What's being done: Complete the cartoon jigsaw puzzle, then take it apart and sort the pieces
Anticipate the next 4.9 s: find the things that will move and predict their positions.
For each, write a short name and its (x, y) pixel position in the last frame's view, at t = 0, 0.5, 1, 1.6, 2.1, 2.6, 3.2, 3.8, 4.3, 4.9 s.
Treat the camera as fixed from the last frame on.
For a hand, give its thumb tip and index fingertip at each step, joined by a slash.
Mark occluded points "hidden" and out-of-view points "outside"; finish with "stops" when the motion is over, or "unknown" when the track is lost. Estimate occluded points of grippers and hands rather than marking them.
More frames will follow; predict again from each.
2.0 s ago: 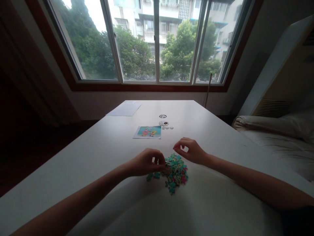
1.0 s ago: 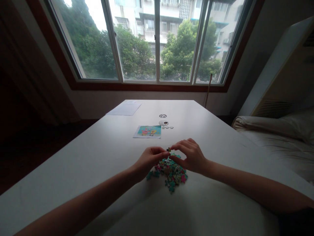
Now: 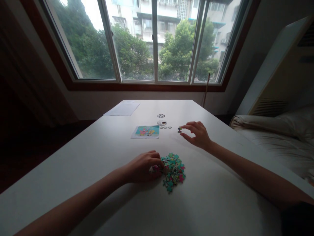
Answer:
green patterned puzzle piece: (180, 130) (177, 129) (173, 126) stops
dark green patterned puzzle piece: hidden hidden hidden hidden (155, 163) (162, 153) (163, 153) (165, 151) (175, 131) (178, 129)
left hand: (161, 173)/(166, 172) (158, 175)/(163, 172) (156, 179)/(161, 171) (158, 178)/(162, 172) (155, 171)/(156, 164) (164, 159)/(162, 152) (165, 160)/(162, 153) (162, 159)/(160, 152) (141, 180)/(141, 172) (140, 176)/(139, 169)
right hand: (183, 134)/(182, 128) (178, 131)/(178, 129) (174, 127)/(174, 126) (174, 127)/(174, 126) (174, 136)/(172, 135) (167, 161)/(167, 152) (168, 160)/(168, 152) (170, 157)/(168, 150) (180, 136)/(178, 131) (181, 132)/(181, 128)

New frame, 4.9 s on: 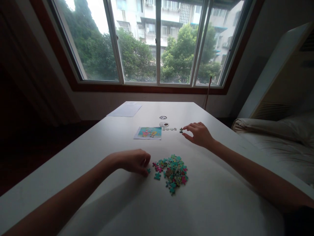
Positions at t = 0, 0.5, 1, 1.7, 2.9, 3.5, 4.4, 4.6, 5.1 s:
teal puzzle piece: (149, 170) (146, 156) (145, 156) (144, 156) (168, 152) (180, 131) (173, 134) (173, 134) (168, 134)
teal puzzle piece: (158, 176) (158, 176) (158, 176) (158, 176) (158, 176) (158, 176) (147, 155) stops
left hand: (146, 175)/(144, 168) (145, 157)/(149, 153) (144, 158)/(149, 156) (144, 158)/(145, 155) (166, 154)/(163, 154) (160, 171)/(152, 168) (146, 156)/(144, 154) (146, 156)/(145, 154) (145, 157)/(147, 154)
right hand: (184, 134)/(183, 130) (181, 129)/(181, 128) (178, 129)/(178, 128) (180, 134)/(179, 135) (175, 153)/(172, 152) (185, 134)/(184, 133) (179, 136)/(178, 136) (177, 134)/(176, 133) (171, 135)/(166, 134)

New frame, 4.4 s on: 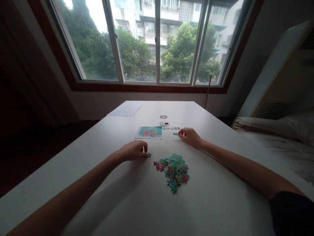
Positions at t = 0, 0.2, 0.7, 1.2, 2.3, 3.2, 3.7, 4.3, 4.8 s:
teal puzzle piece: (175, 134) (175, 134) (169, 133) (164, 131) stops
teal puzzle piece: (149, 155) (148, 155) (149, 155) (149, 155) (150, 155) (164, 150) (169, 153) (176, 139) (177, 137)
left hand: (148, 156)/(146, 154) (148, 156)/(147, 154) (148, 157)/(149, 153) (148, 156)/(148, 154) (150, 156)/(152, 153) (165, 150)/(162, 148) (171, 153)/(165, 150) (159, 156)/(159, 156) (157, 163)/(158, 161)
right hand: (180, 135)/(179, 136) (178, 134)/(177, 133) (173, 135)/(167, 134) (167, 133)/(163, 131) (167, 134)/(165, 133) (173, 156)/(172, 149) (172, 159)/(171, 152) (180, 143)/(178, 139) (180, 141)/(179, 138)

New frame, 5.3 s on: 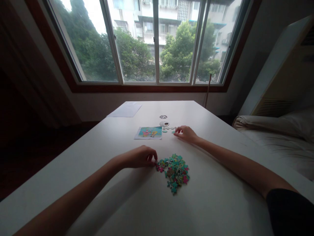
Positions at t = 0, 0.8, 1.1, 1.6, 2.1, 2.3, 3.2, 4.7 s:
pink and teal puzzle piece: (158, 165) (158, 165) (158, 165) (156, 165) (157, 160) (159, 154) (172, 151) (167, 139)
pile of colorful puzzle pieces: (176, 172) (176, 172) (176, 172) (176, 172) (177, 175) (176, 178) (177, 180) (177, 180)
left hand: (154, 165)/(157, 163) (153, 166)/(157, 164) (153, 166)/(158, 164) (152, 166)/(155, 165) (154, 162)/(154, 160) (158, 156)/(156, 154) (171, 151)/(169, 149) (155, 173)/(152, 167)
right hand: (175, 134)/(176, 134) (171, 131)/(171, 131) (171, 131)/(170, 130) (178, 150)/(175, 148) (178, 158)/(174, 158) (177, 160)/(173, 160) (176, 153)/(174, 152) (170, 138)/(169, 138)

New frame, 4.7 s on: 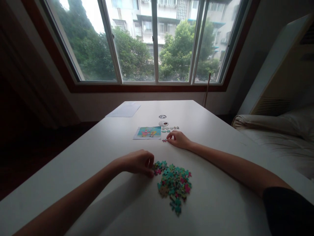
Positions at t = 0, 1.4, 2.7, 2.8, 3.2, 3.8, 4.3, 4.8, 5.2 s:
magenta puzzle piece: (155, 172) (152, 175) (163, 159) (165, 161) (167, 163) (175, 140) (174, 146) (170, 142) (170, 142)
left hand: (152, 176)/(150, 170) (149, 180)/(149, 175) (163, 162)/(161, 163) (164, 164)/(162, 166) (164, 167)/(163, 168) (153, 152)/(150, 153) (152, 152)/(149, 153) (150, 148)/(149, 140) (151, 148)/(149, 142)
right hand: (169, 140)/(168, 139) (166, 140)/(166, 140) (171, 162)/(167, 156) (171, 162)/(168, 156) (171, 164)/(169, 162) (181, 140)/(180, 140) (179, 146)/(178, 145) (174, 150)/(170, 144) unknown

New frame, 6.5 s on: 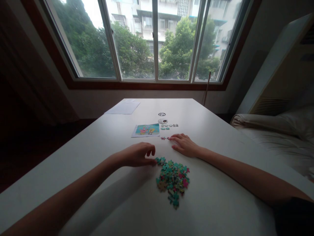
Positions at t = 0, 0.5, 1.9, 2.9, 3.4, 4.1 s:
green and yellow puzzle piece: (154, 163) (154, 163) (166, 146) (182, 123) (180, 125) (179, 125)
teal puzzle piece: (158, 161) (158, 161) (158, 161) (155, 159) (149, 157) (147, 157)
left hand: (155, 163)/(154, 158) (152, 169)/(151, 164) (165, 150)/(162, 151) (152, 163)/(154, 159) (147, 162)/(148, 157) (146, 163)/(149, 158)
right hand: (173, 147)/(169, 140) (174, 146)/(171, 144) (172, 146)/(172, 146) (184, 124)/(184, 124) (181, 125)/(181, 125) (180, 128)/(179, 127)

